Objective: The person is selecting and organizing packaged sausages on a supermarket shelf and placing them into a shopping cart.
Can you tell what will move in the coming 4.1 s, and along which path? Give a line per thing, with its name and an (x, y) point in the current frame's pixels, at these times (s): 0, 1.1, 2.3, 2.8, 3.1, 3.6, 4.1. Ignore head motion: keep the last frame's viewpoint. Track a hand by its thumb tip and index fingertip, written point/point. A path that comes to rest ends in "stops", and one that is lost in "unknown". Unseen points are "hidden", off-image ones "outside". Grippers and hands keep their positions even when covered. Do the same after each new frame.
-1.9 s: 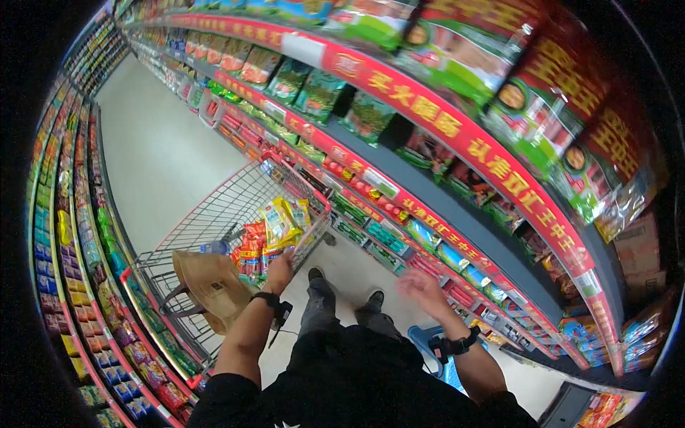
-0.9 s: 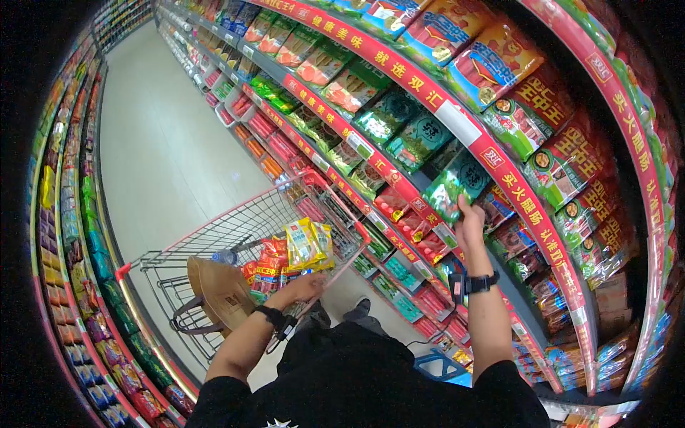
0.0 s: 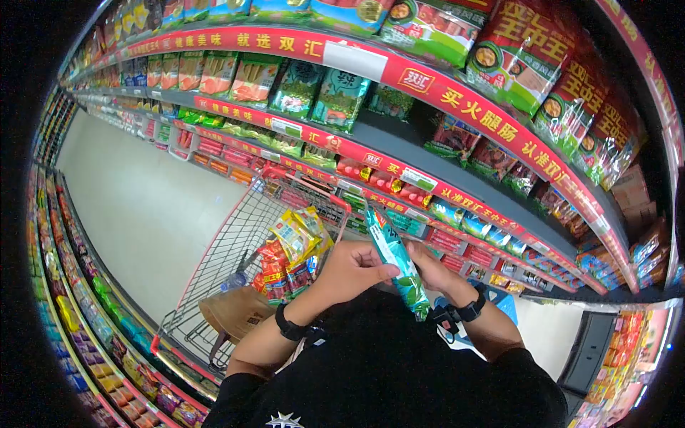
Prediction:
teal sausage pack: (396, 257) (357, 253) (305, 250) (294, 209) stops
teal sausage pack: (340, 100) (340, 100) (340, 100) (340, 100) (343, 95) (342, 128) (385, 285)
left hand: (395, 272)/(386, 273) (301, 251)/(325, 266) (292, 253)/(294, 250) (298, 249)/(299, 245) (298, 266)/(302, 262) (295, 287)/(299, 279) (369, 269)/(365, 255)
right hand: (407, 241)/(385, 251) (343, 239)/(334, 242) (322, 251)/(319, 240) (357, 124)/(366, 110) (338, 110)/(359, 120) (360, 145)/(354, 140) (410, 295)/(401, 288)

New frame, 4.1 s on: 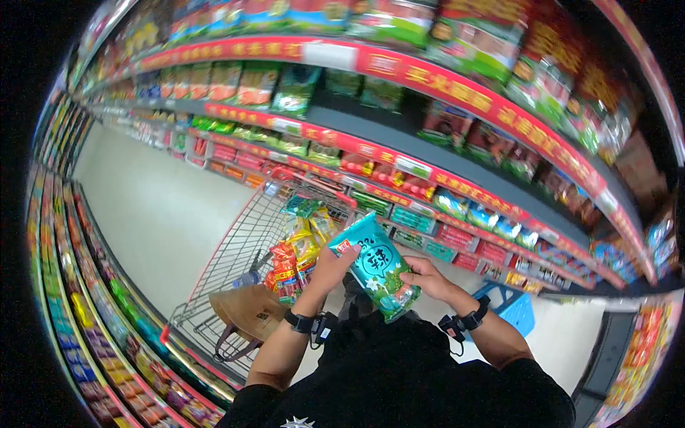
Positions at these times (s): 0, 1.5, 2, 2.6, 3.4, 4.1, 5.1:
teal sausage pack: (376, 266) (475, 330) (374, 253) (303, 245) (319, 259) stops
teal sausage pack: (295, 90) (295, 90) (295, 90) (295, 90) (299, 98) (400, 255) (462, 296)
left hand: (358, 250)/(356, 238) (487, 302)/(483, 294) (371, 263)/(371, 259) (303, 257)/(301, 255) (290, 274)/(292, 271) (394, 269)/(381, 271) (476, 302)/(471, 305)
right hand: (401, 277)/(393, 272) (484, 311)/(465, 321) (385, 266)/(380, 262) (307, 134)/(318, 120) (302, 100)/(299, 100) (421, 252)/(404, 254) (484, 299)/(468, 302)

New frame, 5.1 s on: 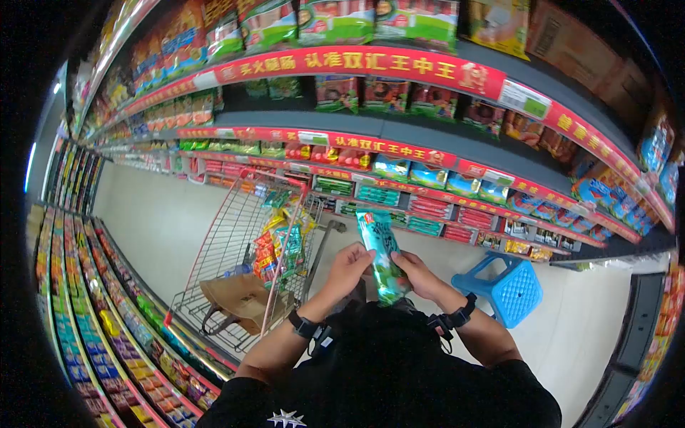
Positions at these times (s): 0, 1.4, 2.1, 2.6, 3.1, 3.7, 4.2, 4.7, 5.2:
teal sausage pack: (382, 255) (268, 240) (268, 234) (268, 234) (268, 234) (268, 234) hidden hidden hidden
teal sausage pack: (284, 88) (287, 80) (276, 174) (380, 265) (416, 281) (337, 238) (266, 226) (284, 235) (284, 235)
small red sausage pack: (385, 95) (385, 95) (385, 95) (385, 95) (385, 95) (385, 95) (385, 95) (383, 96) (397, 110)
left hand: (373, 256)/(373, 260) (266, 266)/(269, 267) (252, 219)/(261, 217) (360, 234)/(362, 242) (405, 239)/(408, 258) (330, 234)/(332, 232) (259, 228)/(257, 226) (270, 212)/(273, 206) (291, 197)/(297, 188)
right hand: (392, 254)/(383, 260) (272, 88)/(292, 74) (266, 190)/(274, 177) (396, 257)/(384, 263) (431, 268)/(414, 276) (371, 239)/(372, 224) (386, 115)/(398, 102) (386, 96)/(391, 89) (408, 114)/(408, 112)

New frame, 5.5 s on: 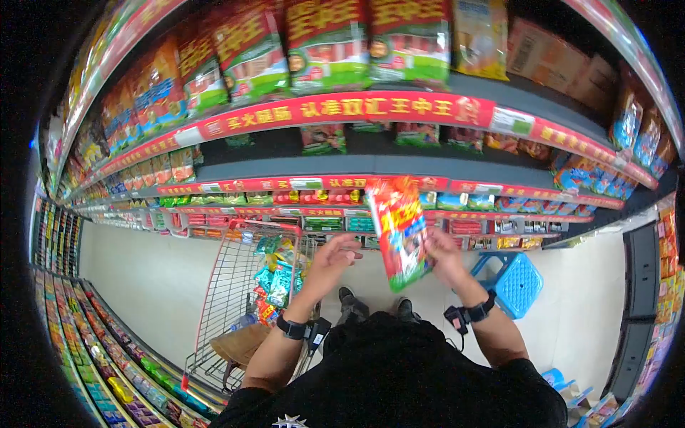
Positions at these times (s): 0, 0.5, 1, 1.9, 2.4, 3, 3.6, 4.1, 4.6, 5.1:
small red sausage pack: (399, 230) (463, 296) (452, 293) (264, 272) (249, 290) stops
small red sausage pack: (322, 139) (322, 139) (322, 139) (322, 139) (321, 131) (313, 186) (434, 301) (449, 310) (379, 284) (248, 283)
left hand: (350, 254)/(352, 238) (470, 259)/(465, 266) (459, 257)/(456, 265) (255, 281)/(253, 276) (265, 296)/(267, 292) (270, 272)/(274, 264) (408, 284)/(409, 289) (432, 286)/(434, 302) (385, 293)/(382, 284) (255, 293)/(249, 285)
right hand: (424, 237)/(419, 235) (486, 290)/(473, 295) (477, 284)/(466, 293) (331, 197)/(336, 179) (319, 137)/(322, 122) (330, 200)/(330, 191) (456, 300)/(447, 307) (463, 297)/(453, 313) (409, 308)/(397, 288) (332, 283)/(329, 278)

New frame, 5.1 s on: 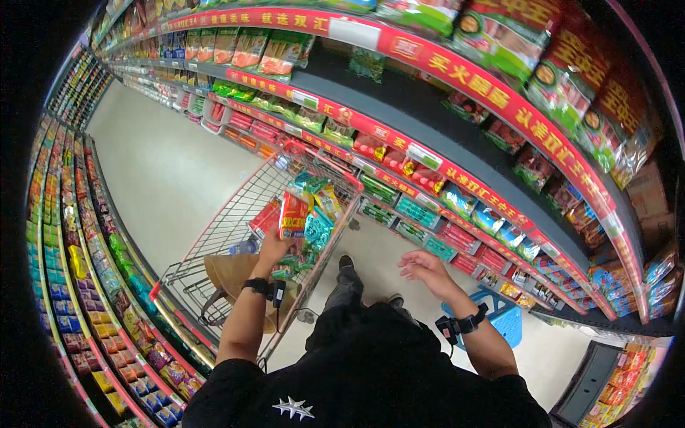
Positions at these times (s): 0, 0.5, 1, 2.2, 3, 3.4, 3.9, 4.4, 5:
large red and green sausage pack: (610, 116) (610, 116) (610, 116) (590, 180) (498, 183) (385, 201) (278, 213) (278, 244) (275, 263)
left hand: (298, 236)/(295, 223) (300, 241)/(299, 238) (531, 186)/(541, 162) (608, 184)/(617, 151) (541, 237)/(529, 189) (385, 224)/(383, 225) (246, 221)/(253, 222) (275, 257)/(277, 251) (278, 251)/(279, 241)
right hand: (408, 267)/(402, 259) (433, 225)/(431, 213) (608, 195)/(624, 177) (619, 192)/(641, 174) (538, 205)/(522, 169) (399, 181)/(374, 176) (273, 196)/(270, 200) (283, 247)/(286, 244) (342, 197)/(340, 191)

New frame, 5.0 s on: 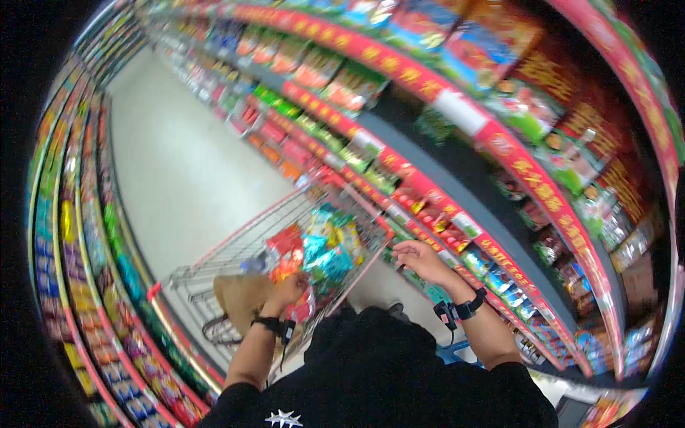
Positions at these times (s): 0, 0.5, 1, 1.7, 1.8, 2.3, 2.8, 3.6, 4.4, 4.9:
large red and green sausage pack: (300, 296) hidden hidden hidden hidden hidden (317, 296) (317, 296) hidden hidden
large red and green sausage pack: (608, 203) (608, 203) (614, 191) (582, 261) (583, 263) (537, 301) (491, 296) (425, 310) (313, 276) (310, 278)
left hand: (309, 287)/(311, 277) (522, 244)/(538, 223) (598, 250)/(616, 214) (582, 260)/(605, 239) (580, 262)/(603, 243) (534, 306)/(546, 287) (503, 307)/(500, 292) (415, 279)/(415, 314) (312, 286)/(310, 275) (340, 264)/(338, 251)
right hand: (401, 256)/(396, 249) (607, 229)/(624, 220) (611, 223)/(632, 217) (600, 261)/(619, 250) (599, 264)/(618, 255) (551, 306)/(570, 286) (504, 295)/(489, 285) (429, 291)/(407, 303) (336, 298)/(335, 286) (400, 266)/(395, 256)

